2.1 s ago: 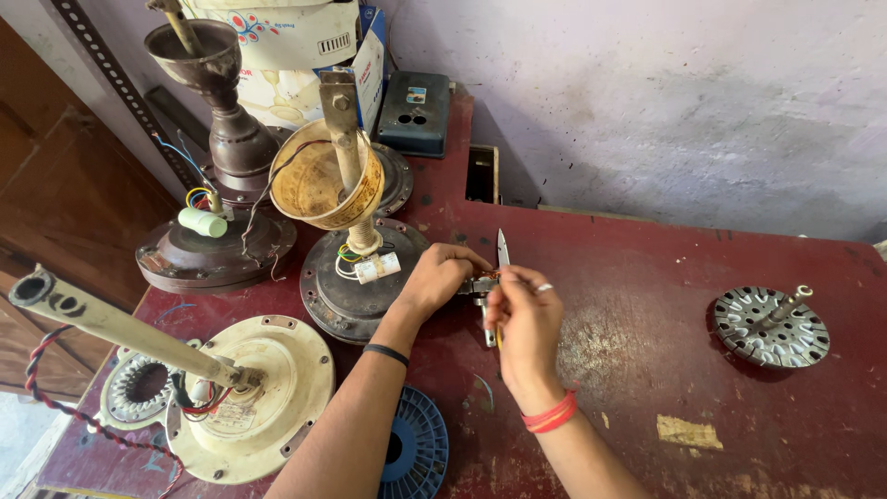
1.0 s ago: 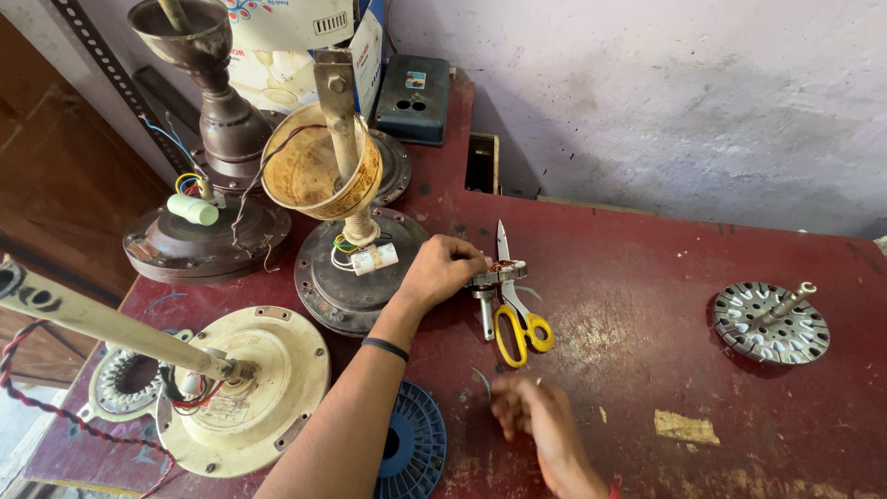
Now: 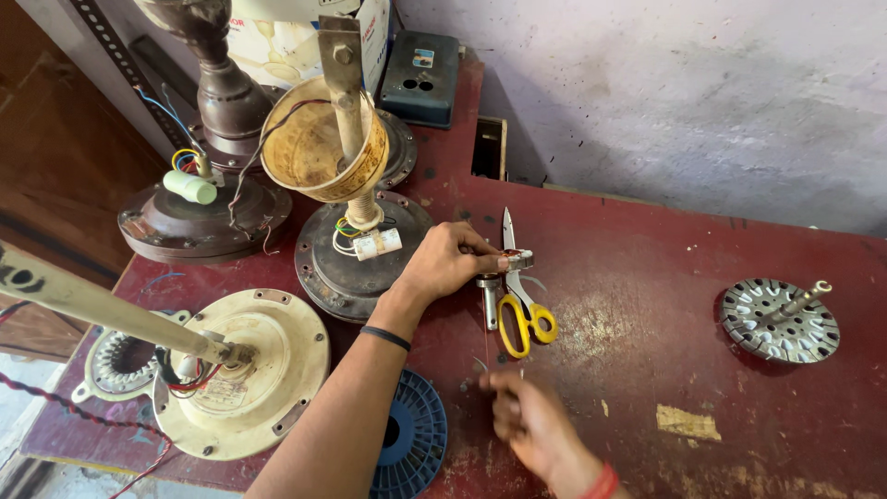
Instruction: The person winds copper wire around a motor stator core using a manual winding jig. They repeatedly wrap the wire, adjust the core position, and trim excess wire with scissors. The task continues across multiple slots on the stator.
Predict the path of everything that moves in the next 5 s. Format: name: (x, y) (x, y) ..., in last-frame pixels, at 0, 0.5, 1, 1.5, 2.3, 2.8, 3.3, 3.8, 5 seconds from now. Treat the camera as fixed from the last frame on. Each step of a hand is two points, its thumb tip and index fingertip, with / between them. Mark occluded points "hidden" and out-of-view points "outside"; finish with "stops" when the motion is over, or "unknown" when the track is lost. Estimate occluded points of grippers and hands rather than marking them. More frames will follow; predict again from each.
thin copper wire: (486, 358) (468, 351) (485, 323) (492, 345) (490, 362) (487, 324) (489, 341) (487, 320) (479, 364)
left hand: (502, 266)/(497, 252) (505, 264)/(494, 255) (485, 277)/(464, 303) (470, 353)/(468, 361) (478, 307)/(480, 304) (479, 327)/(474, 326) (482, 319)/(481, 314) (477, 331)/(478, 329) (471, 311)/(478, 312)
right hand: (498, 385)/(487, 387) (499, 378)/(511, 368) (486, 340)/(479, 344) (502, 340)/(495, 340) (498, 399)/(489, 396) (491, 326)/(488, 323) (501, 354)/(488, 355) (503, 324)/(494, 321) (489, 392)/(482, 387)

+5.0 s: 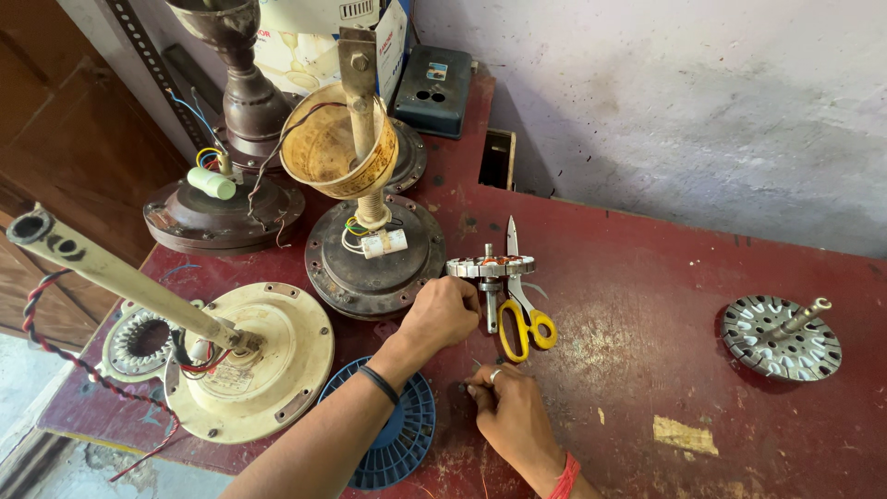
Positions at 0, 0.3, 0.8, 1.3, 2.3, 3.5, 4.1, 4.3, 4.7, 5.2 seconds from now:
thin copper wire: (473, 363) (472, 366) (460, 399) (471, 405) (452, 433) (450, 420) (453, 420) (453, 420) (457, 415) (471, 383)
left hand: (467, 311)/(475, 313) (468, 324)/(473, 326) (492, 337)/(480, 322) (437, 394)/(423, 287) (423, 460)/(450, 377) outside/(453, 408) (414, 491)/(401, 381) outside/(448, 384) (432, 481)/(433, 354) outside/(432, 389)
right hand: (481, 390)/(475, 385) (481, 394)/(472, 388) (440, 468)/(449, 456) (477, 451)/(487, 446) (450, 469)/(442, 458) (437, 443)/(445, 441) (441, 445)/(445, 443) (446, 443)/(452, 444) (438, 448)/(452, 448) (437, 450)/(445, 449)

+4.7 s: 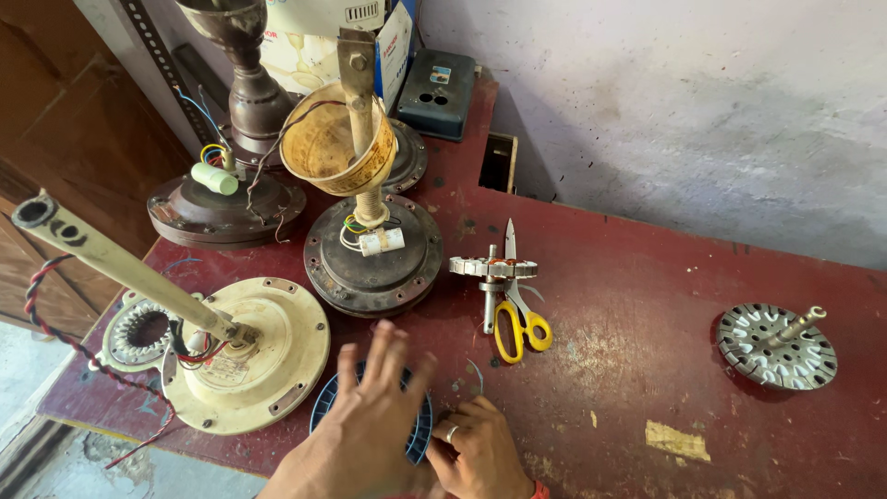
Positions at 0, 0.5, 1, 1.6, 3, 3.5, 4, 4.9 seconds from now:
blue plastic wire spool: (371, 421) (374, 429) (371, 422) (368, 412) (399, 402) stops
thin copper wire: (446, 413) (461, 382) (462, 379) (453, 392) (458, 358) (480, 329) (466, 287) (490, 330)
left hand: (418, 477)/(424, 352) outside/(421, 387) (415, 488)/(421, 349) (396, 487)/(428, 380) (450, 390)/(472, 312) (497, 242)/(497, 237) (489, 239)/(493, 232) (489, 249)/(495, 243)
right hand: (427, 446)/(441, 446) (426, 447)/(434, 446) (427, 446)/(434, 445) (422, 439)/(428, 436) (419, 445)/(418, 427) (483, 344)/(484, 339) (469, 280)/(466, 281) (507, 296)/(500, 298)

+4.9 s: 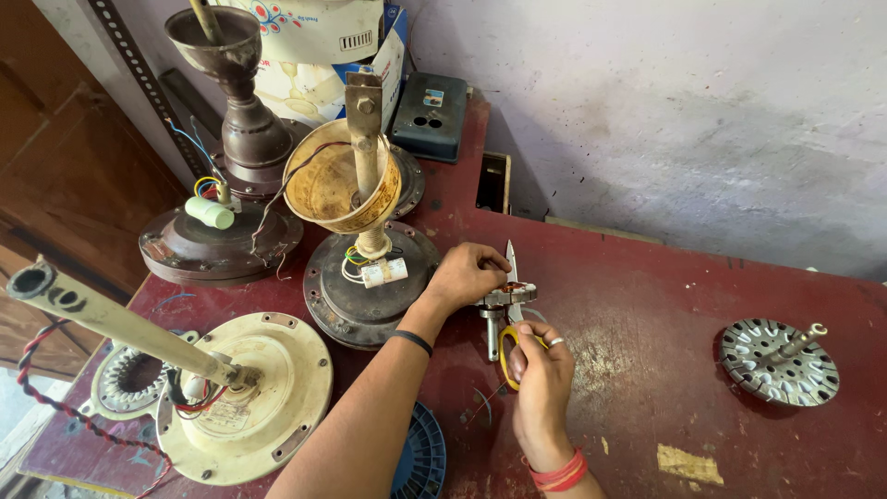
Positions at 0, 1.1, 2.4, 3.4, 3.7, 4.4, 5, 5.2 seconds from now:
thin copper wire: (504, 363) (491, 392) (482, 376) (499, 382) (485, 370) (489, 350) (473, 373) (480, 326)
left hand: (499, 279)/(503, 271) (502, 266)/(502, 258) (518, 253)/(513, 248) stops
right hand: (522, 329)/(515, 331) (497, 426)/(488, 429) (480, 420)/(474, 406) (511, 410)/(503, 419) (492, 440)/(481, 448) (493, 371)/(485, 375) (500, 342)/(484, 341) (493, 317)/(476, 318)

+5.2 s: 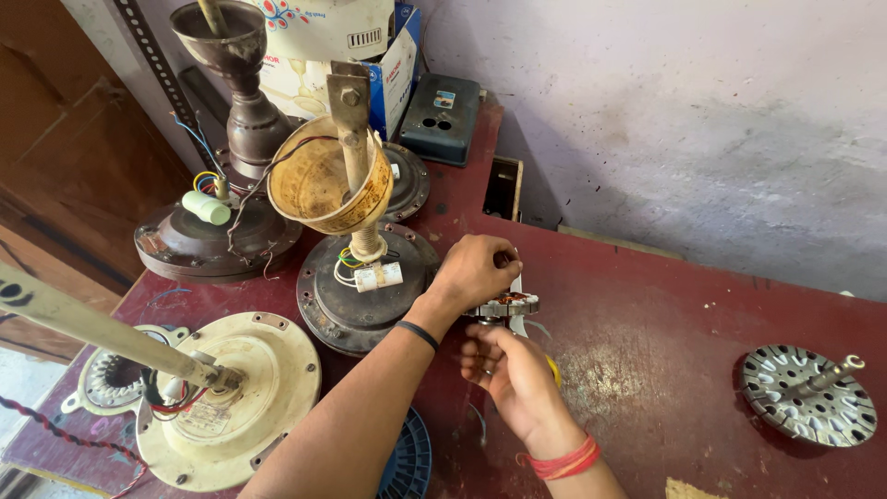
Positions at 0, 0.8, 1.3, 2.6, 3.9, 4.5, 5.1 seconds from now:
thin copper wire: (474, 340) (481, 419) (483, 386) (501, 297) (465, 469) (465, 466) (471, 460)
left hand: (516, 266)/(514, 261) (516, 266)/(513, 261) (515, 266)/(511, 259) (522, 251)/(505, 265) (513, 252)/(501, 258) (502, 254)/(491, 259) (501, 251)/(490, 257)
right hand: (488, 331)/(471, 332) (493, 453)/(473, 455) (494, 394)/(475, 395) (504, 299)/(493, 299) (486, 432)/(485, 425) (493, 428)/(489, 425) (497, 426)/(495, 425)

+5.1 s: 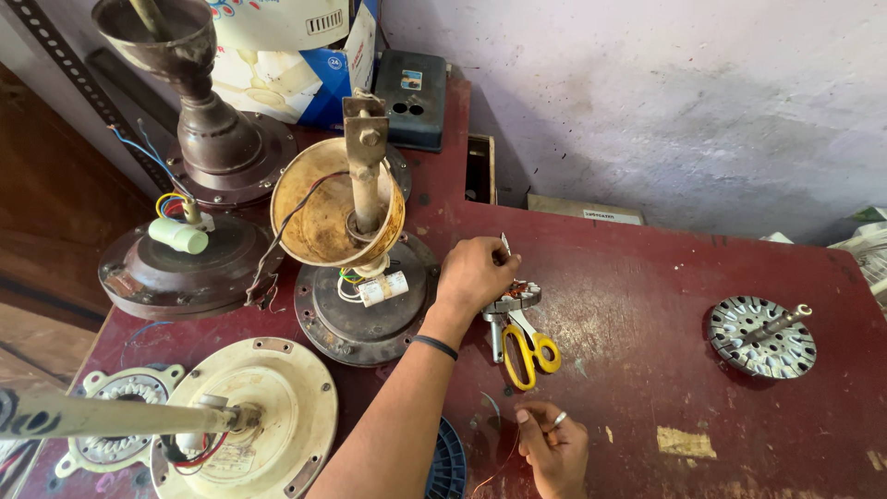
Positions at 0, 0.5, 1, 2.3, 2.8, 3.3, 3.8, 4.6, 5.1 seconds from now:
motor stator core with shaft: (510, 299) (510, 299) (511, 298) (529, 286) (527, 291) (531, 277) stops
thin copper wire: (510, 450) (511, 449) (510, 453) (514, 449) (516, 456) (523, 435) (535, 439) (524, 303) (525, 352)
left hand: (516, 257)/(504, 262) (516, 257)/(503, 261) (517, 257)/(504, 260) (536, 242)/(523, 245) (532, 249)/(518, 254) (532, 234)/(520, 241) (529, 231)/(520, 237) (504, 250)/(505, 249) (515, 261)/(508, 262)
right hand: (523, 413)/(519, 411) (523, 412)/(519, 411) (523, 415)/(517, 413) (513, 409)/(516, 419) (514, 416)/(523, 439) (522, 401)/(528, 420) (529, 403)/(545, 429) (527, 303)/(520, 307) (526, 360)/(524, 374)

